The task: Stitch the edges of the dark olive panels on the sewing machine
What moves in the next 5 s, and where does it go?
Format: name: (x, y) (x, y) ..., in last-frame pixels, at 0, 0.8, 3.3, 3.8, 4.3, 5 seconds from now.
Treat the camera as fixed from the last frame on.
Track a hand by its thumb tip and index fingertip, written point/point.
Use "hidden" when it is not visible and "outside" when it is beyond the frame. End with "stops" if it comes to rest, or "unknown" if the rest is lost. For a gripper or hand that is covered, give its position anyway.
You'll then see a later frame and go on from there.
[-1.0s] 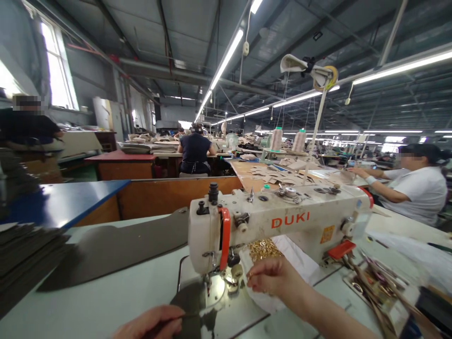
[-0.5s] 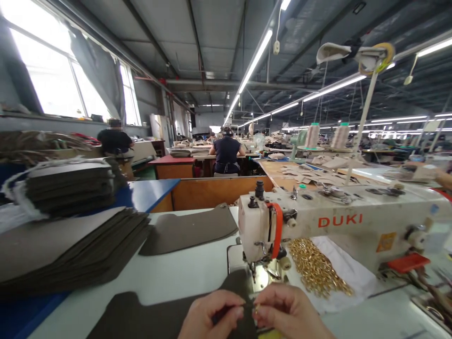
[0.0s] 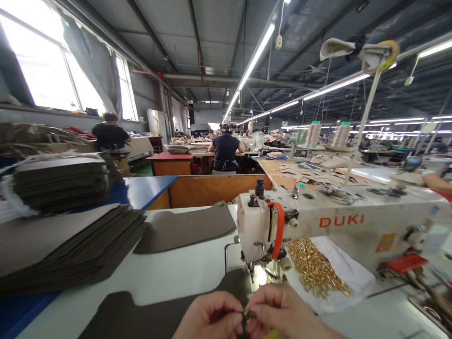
dark olive fabric panel: (159, 316) (159, 316) (159, 316) outside outside outside
gold metal D-ring: (246, 316) (242, 310) (240, 304) (239, 312) hidden hidden
small olive fabric tab: (244, 322) (235, 314) (243, 305) (246, 312) (252, 310) (253, 296)
left hand: (246, 316)/(241, 324) (245, 308)/(237, 310) unknown
right hand: (248, 310)/(245, 316) (238, 312)/(240, 309) (248, 312)/(244, 317) (252, 314)/(251, 318) unknown

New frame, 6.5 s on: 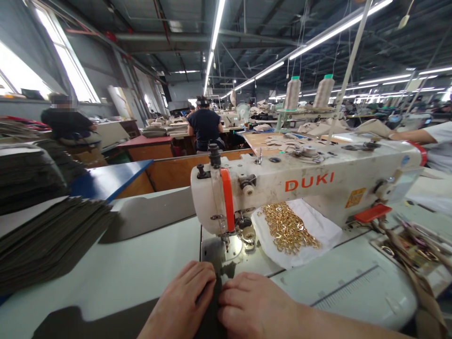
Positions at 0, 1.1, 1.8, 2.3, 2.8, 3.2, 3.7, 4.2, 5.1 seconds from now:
dark olive fabric panel: (134, 322) (124, 331) (145, 300) (158, 276) (158, 277) (150, 284) (152, 283) (157, 273) (154, 280)
small olive fabric tab: (228, 270) (223, 269) (226, 255) hidden hidden hidden hidden hidden hidden
left hand: (213, 277)/(219, 285) (213, 279)/(220, 288) (221, 260)/(230, 262) (226, 247)/(228, 248) (224, 245)/(228, 248) (222, 249)/(229, 249) (211, 266)/(225, 253) (216, 261)/(225, 250) (217, 257)/(225, 247)
right hand: (218, 330)/(223, 321) (219, 321)/(216, 299) (231, 288)/(229, 280) (235, 271)/(232, 269) (235, 268)/(233, 267) (231, 272)/(230, 269) (230, 285)/(230, 280) (230, 281)/(231, 277) (230, 277)/(231, 275)

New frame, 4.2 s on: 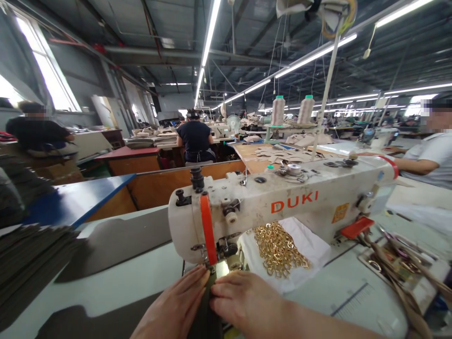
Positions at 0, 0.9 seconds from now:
dark olive fabric panel: (127, 320) (122, 331)

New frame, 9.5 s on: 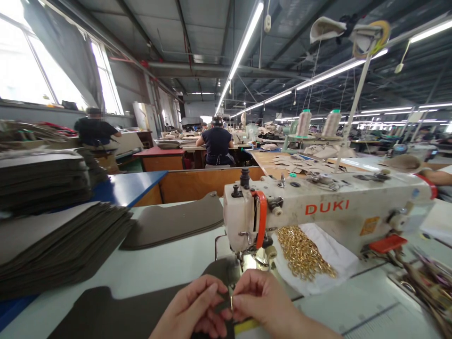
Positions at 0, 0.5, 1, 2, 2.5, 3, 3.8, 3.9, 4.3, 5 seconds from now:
dark olive fabric panel: (145, 314) (145, 314) (145, 314) (145, 314) (145, 314) (145, 314) outside outside outside outside
gold metal D-ring: hidden (227, 311) (226, 315) (227, 301) (228, 305) (226, 303) hidden hidden hidden hidden
small olive fabric tab: hidden (221, 318) (227, 316) (230, 298) (231, 303) (231, 303) (236, 304) (239, 305) (240, 302) (244, 290)
left hand: (221, 287)/(225, 297) (230, 320)/(222, 311) (217, 323)/(220, 313) (229, 309)/(222, 305) unknown

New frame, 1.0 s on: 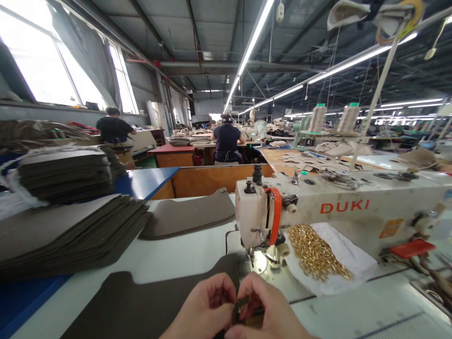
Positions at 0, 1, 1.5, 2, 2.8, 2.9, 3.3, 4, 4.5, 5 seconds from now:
dark olive fabric panel: (152, 303) (152, 303) (152, 303) (152, 303) (169, 336) (169, 337) (174, 334) (172, 328) (178, 327) (181, 317)
gold metal D-ring: (238, 306) (239, 293) (239, 296) (238, 295) hidden hidden hidden hidden hidden hidden
small olive fabric tab: (239, 307) (241, 291) (243, 296) (243, 295) (247, 296) (251, 298) (251, 295) (255, 284) stops
left hand: (229, 313)/(232, 304) (240, 301)/(234, 296) unknown
right hand: outside/(240, 305) (245, 300)/(246, 302) (244, 302)/(244, 301) (248, 304)/(244, 307) (247, 295)/(247, 298) unknown

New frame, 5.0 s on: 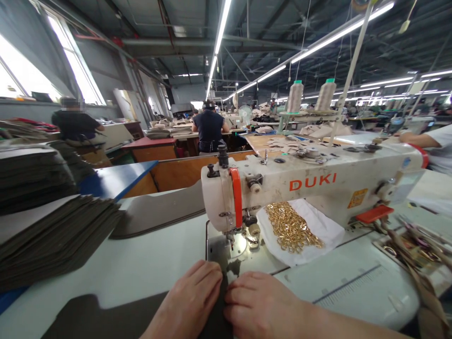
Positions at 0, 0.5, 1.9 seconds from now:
dark olive fabric panel: (138, 316) (141, 314) (169, 271)
left hand: (218, 278)/(225, 286) (221, 274)/(228, 284) (231, 245)/(235, 246)
right hand: (225, 329)/(228, 321) (225, 328)/(227, 317) (237, 269)/(237, 264)

